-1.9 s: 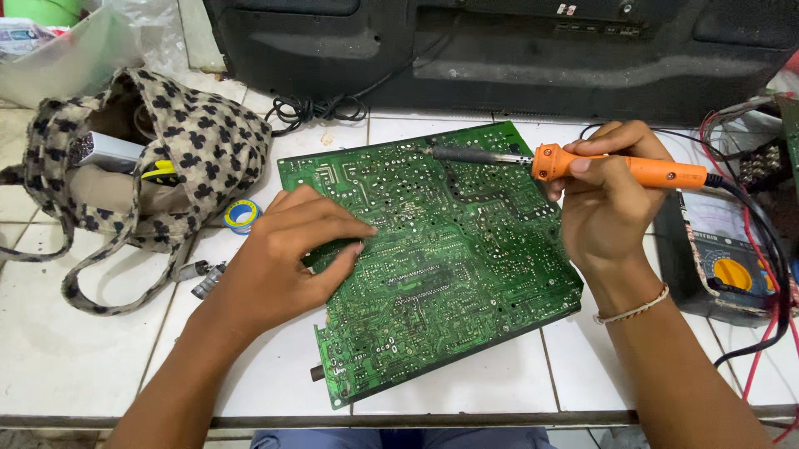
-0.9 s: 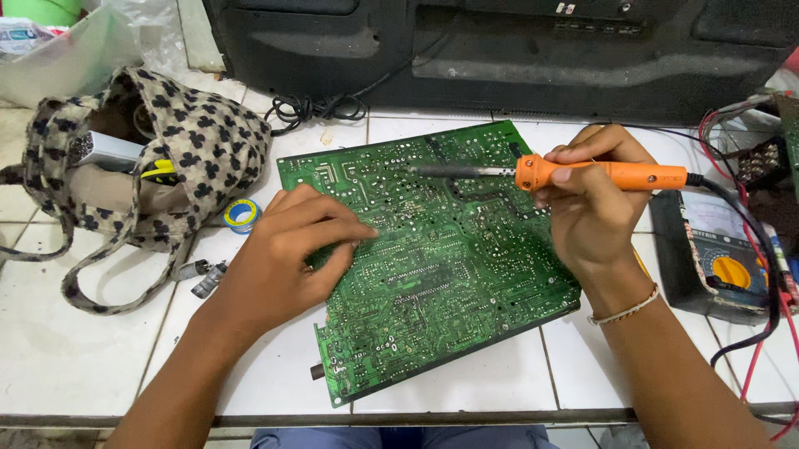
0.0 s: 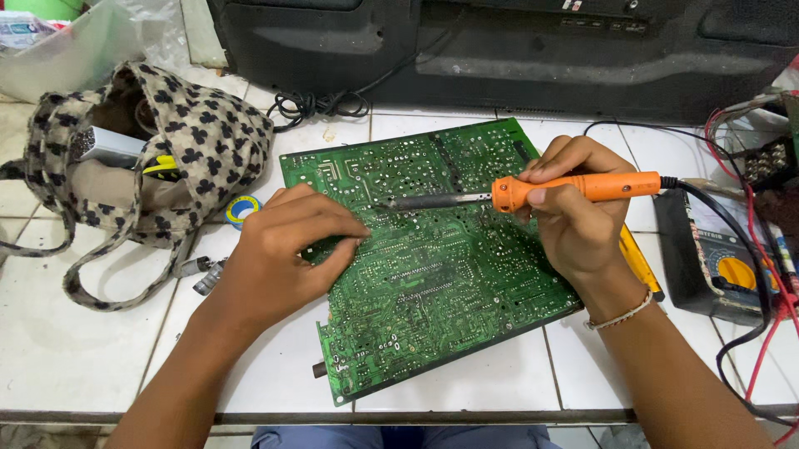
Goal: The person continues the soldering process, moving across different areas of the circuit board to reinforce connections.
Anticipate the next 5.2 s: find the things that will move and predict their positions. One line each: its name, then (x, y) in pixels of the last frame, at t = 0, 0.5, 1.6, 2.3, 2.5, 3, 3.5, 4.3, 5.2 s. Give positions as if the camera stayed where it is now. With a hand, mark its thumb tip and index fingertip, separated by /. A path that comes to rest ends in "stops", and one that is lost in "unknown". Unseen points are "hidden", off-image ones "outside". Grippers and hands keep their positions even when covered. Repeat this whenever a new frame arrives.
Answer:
orange soldering iron: (521, 193) (520, 194) (523, 195) (537, 186) (538, 185) (563, 169) (609, 145) (601, 154) (626, 154)
left hand: (359, 240)/(368, 242) (360, 239)/(367, 239) (359, 238)/(368, 239) (361, 239)/(368, 242) (360, 238)/(369, 240) (365, 246)/(367, 236) (376, 302)/(375, 276) (386, 401)/(378, 288) (402, 408)/(387, 342)
right hand: (535, 198)/(544, 191) (535, 200)/(544, 192) (538, 200)/(547, 193) (555, 192)/(560, 183) (556, 189)/(565, 186) (580, 174)/(591, 171) (632, 150)/(638, 151) (618, 161)/(628, 163) (645, 160)/(657, 163)

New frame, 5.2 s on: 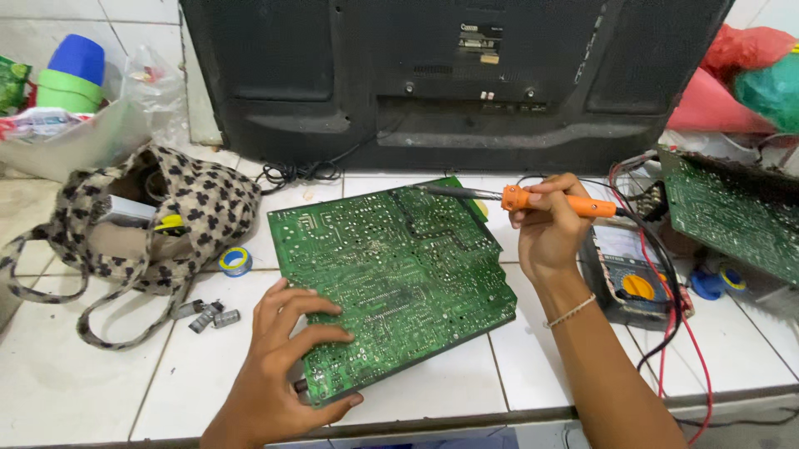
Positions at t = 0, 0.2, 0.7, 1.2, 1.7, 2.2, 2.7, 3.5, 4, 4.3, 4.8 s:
orange soldering iron: (523, 200) (526, 198) (550, 181) (536, 218) (528, 219) (531, 219) (552, 219) (531, 266) (529, 274) stops
large green circuit board: (391, 282) (393, 281) (389, 278) (364, 311) (365, 310) (364, 309) (362, 308) (359, 307) (360, 307) stops
left hand: (367, 402)/(352, 347) (362, 399)/(347, 352) (352, 387)/(327, 366) (308, 433)/(295, 412) (299, 441)/(294, 428) (296, 440)/(298, 435) (295, 440)/(289, 423) (287, 435)/(292, 431) (287, 435)/(290, 431) (280, 432)/(290, 430) (250, 410)/(205, 382)
right hand: (537, 203)/(543, 205) (539, 202)/(546, 206) (566, 186)/(575, 193) (548, 218)/(555, 228) (536, 220)/(548, 226) (539, 219)/(550, 229) (559, 224)/(573, 229) (555, 296)/(538, 288) (483, 346)/(478, 333) (479, 337)/(475, 336) (508, 389)/(512, 344)

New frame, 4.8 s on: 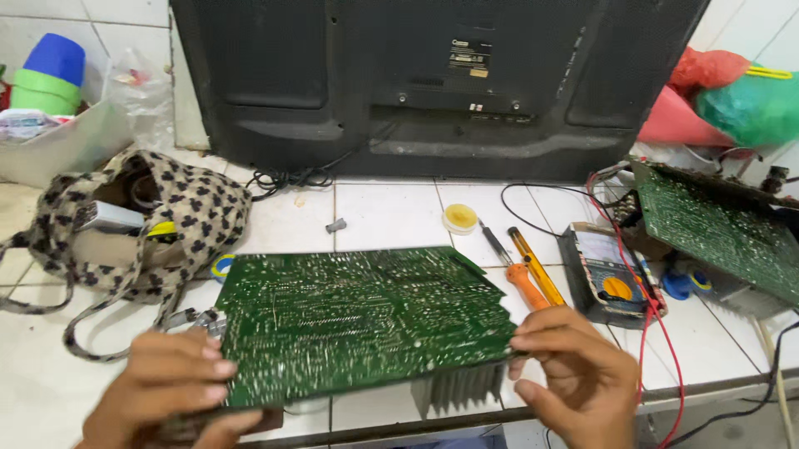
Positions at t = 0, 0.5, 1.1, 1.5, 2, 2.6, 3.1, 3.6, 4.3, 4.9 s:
orange soldering iron: (519, 276) (519, 276) (519, 276) (519, 276) (519, 276) (519, 276) (519, 276) (519, 276) (531, 303) (527, 412)
large green circuit board: (365, 319) (344, 232) (332, 208) (326, 233) (357, 316) (352, 333) (342, 318) (332, 324) (335, 322) (338, 318)
left hand: (262, 418)/(220, 391) (227, 179)/(213, 192) (193, 152)/(200, 149) (180, 216)/(182, 192) (224, 391)/(169, 376) outside/(348, 408) (382, 426)/(353, 395) (374, 426)/(343, 410) (380, 425)/(344, 395) (377, 432)/(353, 405)
right hand: (515, 388)/(517, 345) (472, 187)/(470, 164) (452, 183)/(460, 137) (457, 263)/(479, 183) (468, 415)/(493, 386) (445, 444)/(461, 428) (443, 417)/(445, 399) (558, 370)/(537, 341) (556, 342)/(586, 355) outside/(580, 434)

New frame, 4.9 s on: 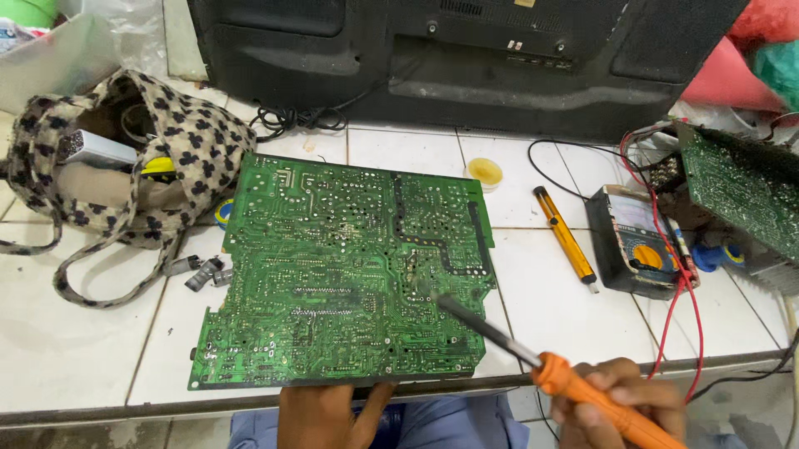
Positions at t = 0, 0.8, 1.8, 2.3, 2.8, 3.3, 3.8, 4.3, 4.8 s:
orange soldering iron: (559, 379) (533, 421) (533, 423) (535, 416) (536, 416) (539, 418) (538, 419) (544, 402) (547, 403)
right hand: (605, 422)/(616, 405) (545, 445)/(552, 414) (551, 444)/(547, 417) (553, 429)/(544, 419) (552, 429)/(546, 421) (559, 433)/(551, 417) (571, 439)/(549, 423) (573, 413)/(558, 413) (559, 406)/(594, 392)

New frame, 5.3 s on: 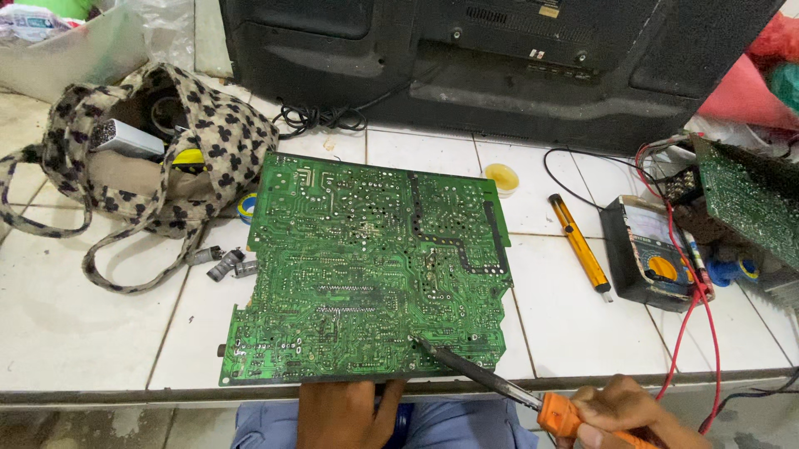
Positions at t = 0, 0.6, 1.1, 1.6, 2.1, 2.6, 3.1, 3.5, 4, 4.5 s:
orange soldering iron: (563, 418) (570, 417) (563, 428) (554, 437) (562, 433) (560, 428) (561, 426) (563, 428) (561, 429) (566, 435)
left hand: (403, 381)/(381, 344) (403, 381)/(380, 351) (403, 381)/(376, 357) (402, 382)/(376, 356) (401, 383)/(376, 363) (399, 381)/(377, 362) (400, 381)/(376, 366) (402, 378)/(376, 355) (405, 383)/(377, 353) (400, 406)/(372, 348)
right hand: (576, 419)/(568, 428) (590, 433)/(573, 411) (582, 430)/(587, 442) outside/(576, 437) outside/(587, 435) outside/(582, 435) outside/(583, 429) outside/(588, 433) outside/(588, 435) outside/(592, 438)

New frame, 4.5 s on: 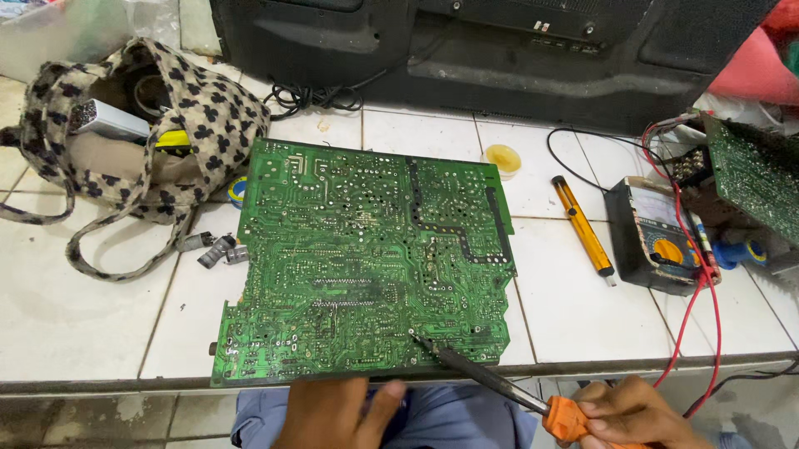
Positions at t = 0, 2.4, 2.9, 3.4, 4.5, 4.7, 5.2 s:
orange soldering iron: (568, 422) outside (578, 446) (579, 446) (585, 446) stops
left hand: (399, 393)/(370, 334) (390, 369)/(377, 349) (411, 376)/(390, 338) (408, 372)/(400, 335) (415, 367)/(399, 334) stops
right hand: (583, 448)/(594, 425) outside outside outside outside outside outside

